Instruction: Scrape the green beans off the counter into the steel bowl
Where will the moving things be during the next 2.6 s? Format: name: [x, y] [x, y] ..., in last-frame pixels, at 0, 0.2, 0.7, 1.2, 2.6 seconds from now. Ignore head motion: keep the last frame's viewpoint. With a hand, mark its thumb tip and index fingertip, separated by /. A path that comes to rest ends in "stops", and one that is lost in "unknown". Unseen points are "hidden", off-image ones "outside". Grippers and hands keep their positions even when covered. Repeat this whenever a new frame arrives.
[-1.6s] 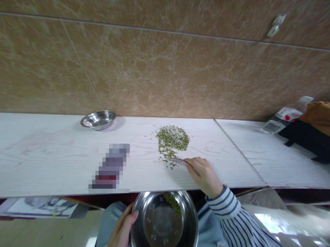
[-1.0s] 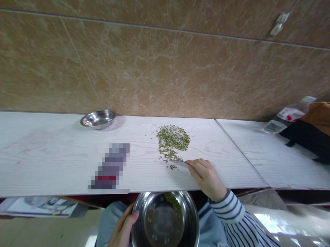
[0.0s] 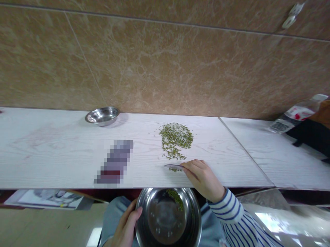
clear plastic scraper: [175, 167] [174, 169] [176, 168] [172, 176] [165, 187]
left hand: [136, 206]/[138, 200] [137, 206]/[140, 199] [143, 206]/[146, 200] [139, 208]/[142, 202] [134, 210]/[136, 203]
right hand: [184, 168]/[178, 167] [183, 171]/[178, 170] [185, 171]/[180, 168] [181, 179]/[177, 176] [177, 187]/[171, 186]

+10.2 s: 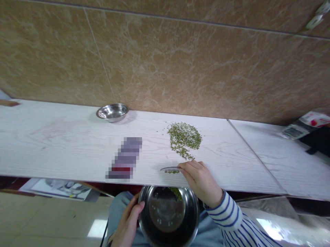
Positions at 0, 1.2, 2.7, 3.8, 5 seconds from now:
large steel bowl: [168, 215] [174, 218] [175, 213] [180, 213] [180, 214]
clear plastic scraper: [171, 169] [181, 176] [199, 152] [200, 158] [199, 166]
left hand: [139, 200]/[141, 193] [145, 202]/[147, 196] [146, 200]/[148, 194] [152, 198]/[153, 192] [153, 197]/[154, 191]
right hand: [181, 169]/[177, 169] [192, 179]/[187, 178] [208, 156]/[204, 154] [210, 161]/[205, 159] [210, 170]/[203, 167]

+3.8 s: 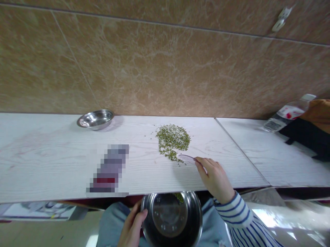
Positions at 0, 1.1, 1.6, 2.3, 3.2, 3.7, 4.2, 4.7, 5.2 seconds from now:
clear plastic scraper: [188, 159] [186, 168] [184, 171] [192, 173] [197, 175] [194, 175] [196, 172] [189, 169] [196, 171]
left hand: [141, 207]/[144, 200] [142, 206]/[144, 200] [142, 207]/[145, 200] [144, 206]/[145, 199] [146, 205]/[147, 199] [146, 206]/[147, 199] [140, 211]/[142, 203] [139, 212]/[140, 203] [139, 218]/[141, 208]
right hand: [198, 162]/[193, 160] [197, 171]/[191, 169] [195, 173]/[190, 172] [203, 175]/[197, 173] [208, 180]/[202, 177] [206, 179]/[200, 177] [207, 177]/[202, 175] [200, 173]/[194, 170] [207, 177]/[201, 174]

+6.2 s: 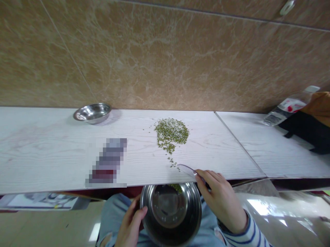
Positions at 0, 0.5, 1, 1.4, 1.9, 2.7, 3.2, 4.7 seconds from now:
large steel bowl: [171, 214] [170, 213] [166, 214] [165, 214] [165, 214] [162, 216] [163, 216] [167, 214]
clear plastic scraper: [188, 169] [184, 167] [178, 168] [173, 174] [171, 178] [166, 178] [170, 181] [190, 163]
left hand: [142, 204]/[144, 195] [142, 204]/[144, 195] [137, 205]/[139, 196] [137, 203]/[139, 194] [136, 204]/[139, 194] [133, 207]/[136, 197] [134, 207]/[136, 198] [139, 204]/[141, 195]
right hand: [198, 176]/[192, 173] [195, 173]/[190, 171] [188, 173]/[183, 170] [185, 178]/[178, 175] [183, 180]/[177, 178] [177, 178]/[172, 178] [183, 181]/[177, 180] [200, 167]/[195, 165]

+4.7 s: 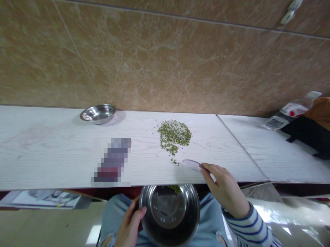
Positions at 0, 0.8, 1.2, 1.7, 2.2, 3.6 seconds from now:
clear plastic scraper: [193, 165] [190, 166] [190, 164] [190, 166] [190, 160] [184, 166]
right hand: [203, 168]/[198, 167] [202, 170]/[196, 168] [201, 168]/[196, 167] [201, 170]/[195, 168] [200, 164]/[195, 162] [194, 169]/[189, 167]

